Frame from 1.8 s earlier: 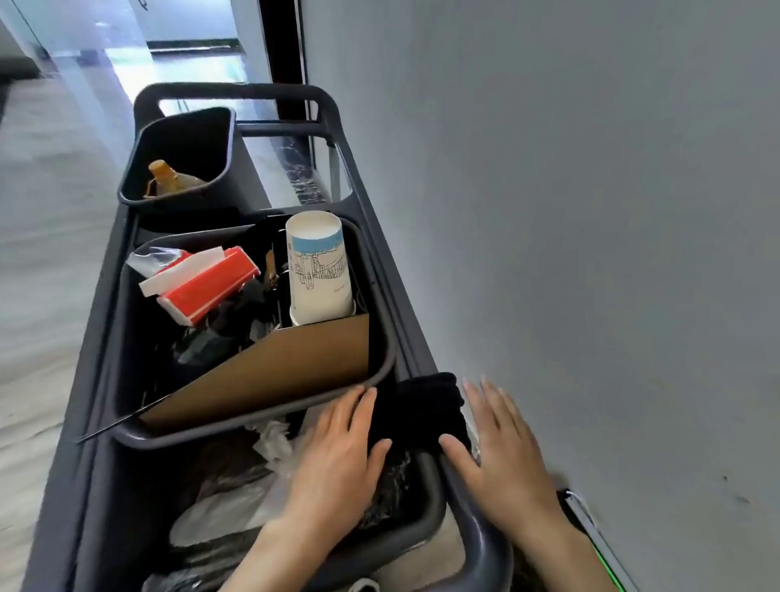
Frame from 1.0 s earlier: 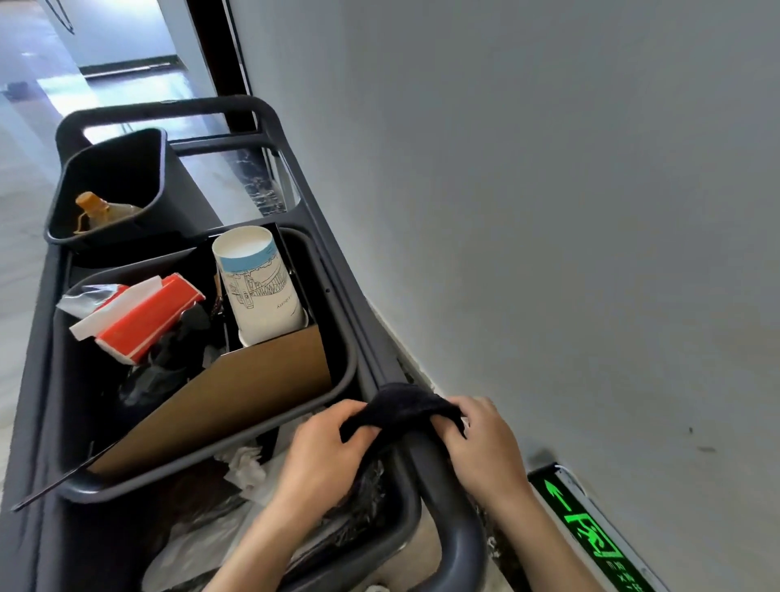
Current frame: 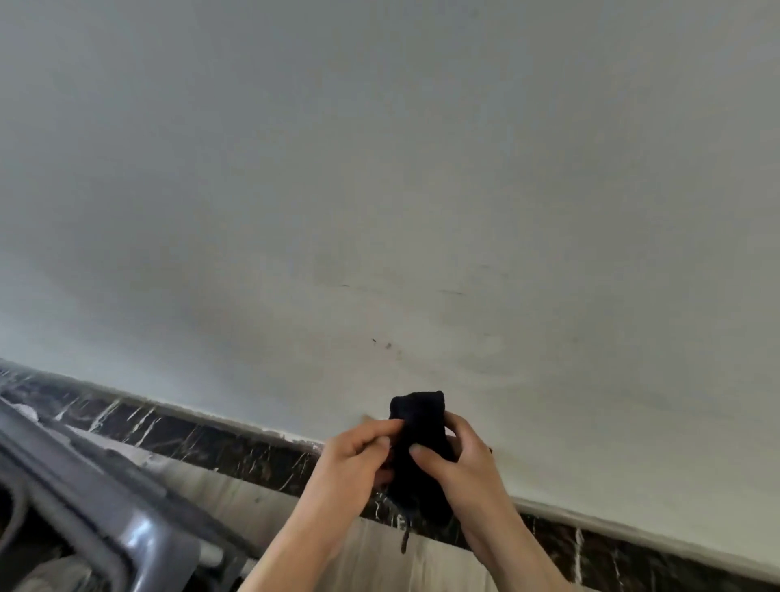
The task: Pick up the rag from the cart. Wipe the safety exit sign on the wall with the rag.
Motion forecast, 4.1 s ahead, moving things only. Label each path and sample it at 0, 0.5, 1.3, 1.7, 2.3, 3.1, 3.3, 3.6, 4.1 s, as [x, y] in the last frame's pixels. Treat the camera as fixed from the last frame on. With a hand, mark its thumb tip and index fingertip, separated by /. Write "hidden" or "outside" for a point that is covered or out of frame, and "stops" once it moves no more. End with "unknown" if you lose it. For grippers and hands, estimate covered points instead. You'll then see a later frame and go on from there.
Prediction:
black rag: [418, 449] [459, 440] [440, 447] [429, 446] [395, 425] [396, 429] [401, 431] [408, 432] [418, 435]
left hand: [375, 440]/[406, 426] [405, 423]/[409, 400] [412, 391]/[410, 368] [419, 383]/[420, 361] stops
right hand: [411, 450]/[419, 413] [456, 430]/[469, 405] [436, 447]/[446, 428] [424, 447]/[432, 431] [402, 434]/[395, 421] [387, 450]/[390, 430] [396, 450]/[396, 431] [399, 454]/[400, 432] [413, 456]/[414, 436]

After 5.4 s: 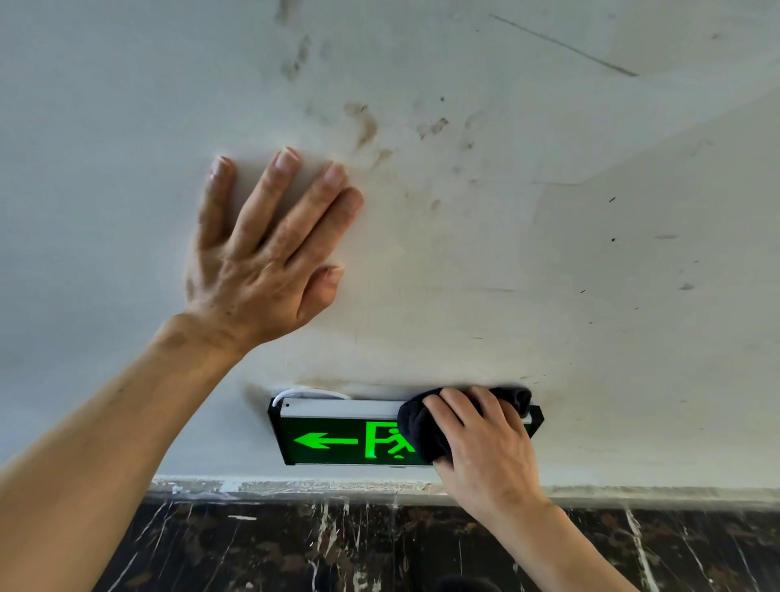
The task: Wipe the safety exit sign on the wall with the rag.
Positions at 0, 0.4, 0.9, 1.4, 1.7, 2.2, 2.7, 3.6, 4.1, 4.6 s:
black rag: [439, 419] [454, 417] [461, 419] [463, 424] [487, 513] [565, 509] [596, 444] [537, 469] [548, 448] [525, 466]
left hand: [335, 251]/[339, 170] [336, 253]/[341, 171] [335, 252]/[342, 172] [338, 254]/[343, 174] [335, 250]/[344, 174] [332, 250]/[343, 167] [450, 228]/[512, 161] [447, 230]/[507, 162] stops
right hand: [439, 470]/[432, 407] [461, 467]/[450, 410] [483, 465]/[466, 415] [480, 459]/[470, 415] [503, 519]/[490, 485] [561, 523]/[558, 484] [576, 435]/[624, 407] [541, 486]/[523, 463] [546, 442]/[561, 416] [530, 464]/[533, 431]

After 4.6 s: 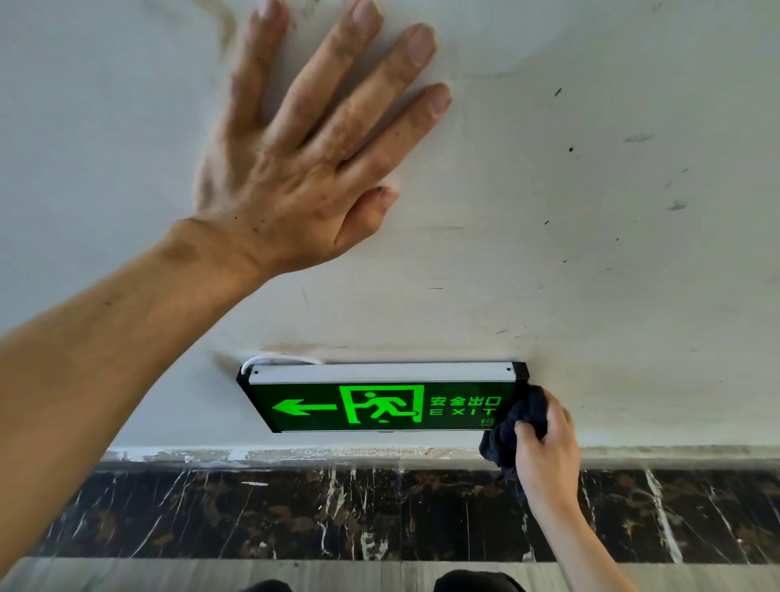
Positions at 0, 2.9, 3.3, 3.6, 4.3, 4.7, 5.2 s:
black rag: [517, 427] hidden hidden hidden [470, 417] [414, 417] [314, 418]

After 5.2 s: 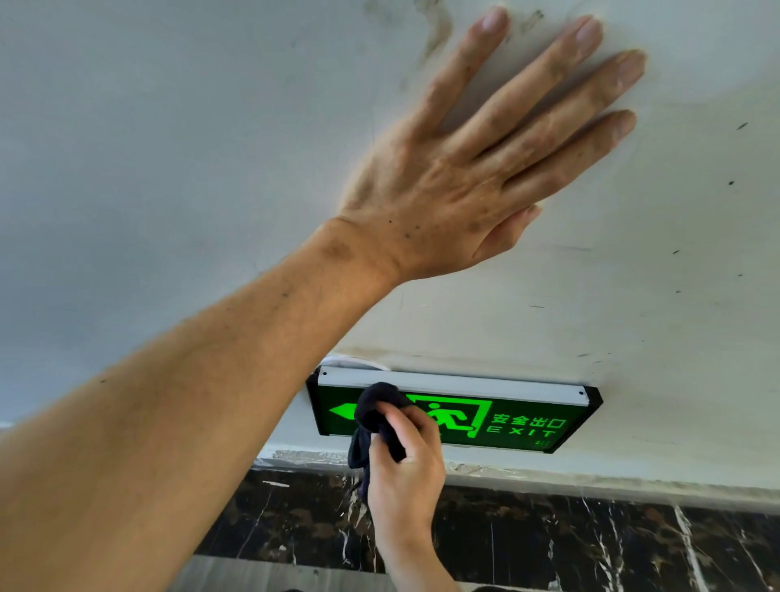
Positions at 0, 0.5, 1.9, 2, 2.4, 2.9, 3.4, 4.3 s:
black rag: [378, 425] [322, 430] [464, 441] [441, 441] [366, 432] [328, 444] [527, 480] [515, 462]
left hand: [522, 173]/[609, 89] [525, 169]/[612, 88] [520, 165]/[602, 83] [522, 168]/[601, 85] [524, 176]/[601, 103] [524, 173]/[600, 101] [521, 167]/[600, 82] [523, 174]/[600, 95]
right hand: [376, 433]/[374, 405] [330, 444]/[318, 414] [451, 449]/[457, 427] [431, 449]/[436, 426] [366, 448]/[362, 424] [333, 462]/[325, 436] [519, 485]/[542, 466] [508, 461]/[533, 438]

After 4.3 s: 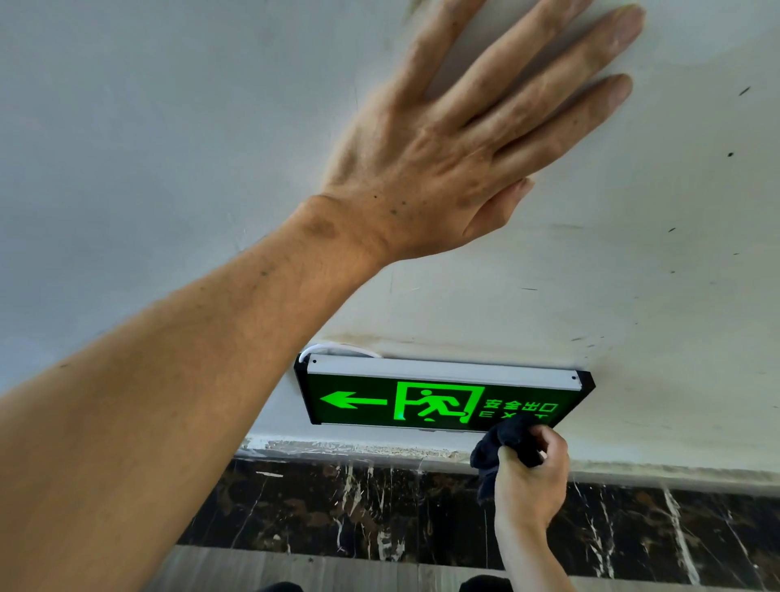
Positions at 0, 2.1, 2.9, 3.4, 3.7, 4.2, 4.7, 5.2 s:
black rag: [508, 448] hidden [491, 484] [358, 455] [257, 421] [271, 354] [293, 407] [305, 437]

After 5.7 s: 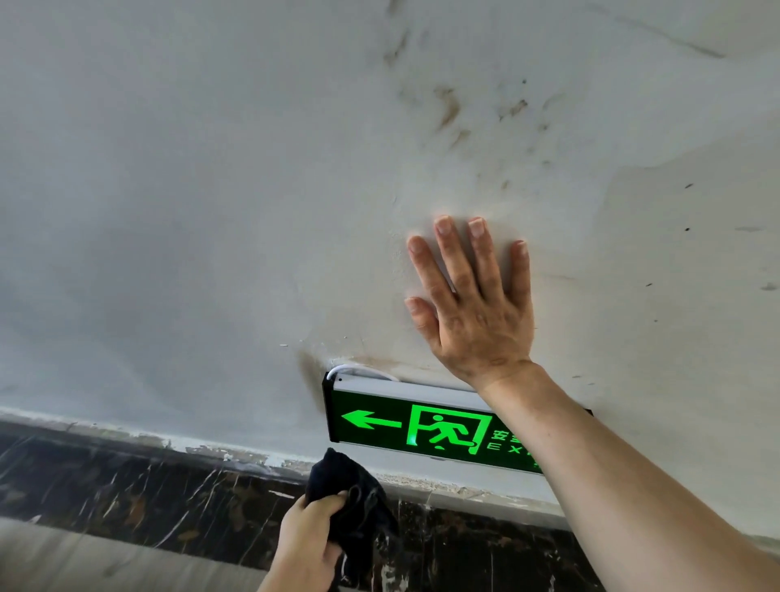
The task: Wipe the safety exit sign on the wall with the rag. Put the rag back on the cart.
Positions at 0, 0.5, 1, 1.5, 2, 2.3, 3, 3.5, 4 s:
black rag: [351, 507] [413, 505] [520, 562] hidden hidden hidden hidden hidden hidden
left hand: [349, 508]/[349, 493] [421, 549]/[429, 472] outside/[515, 517] unknown
right hand: [413, 292]/[423, 232] [450, 402]/[443, 362] [546, 492]/[527, 449] unknown

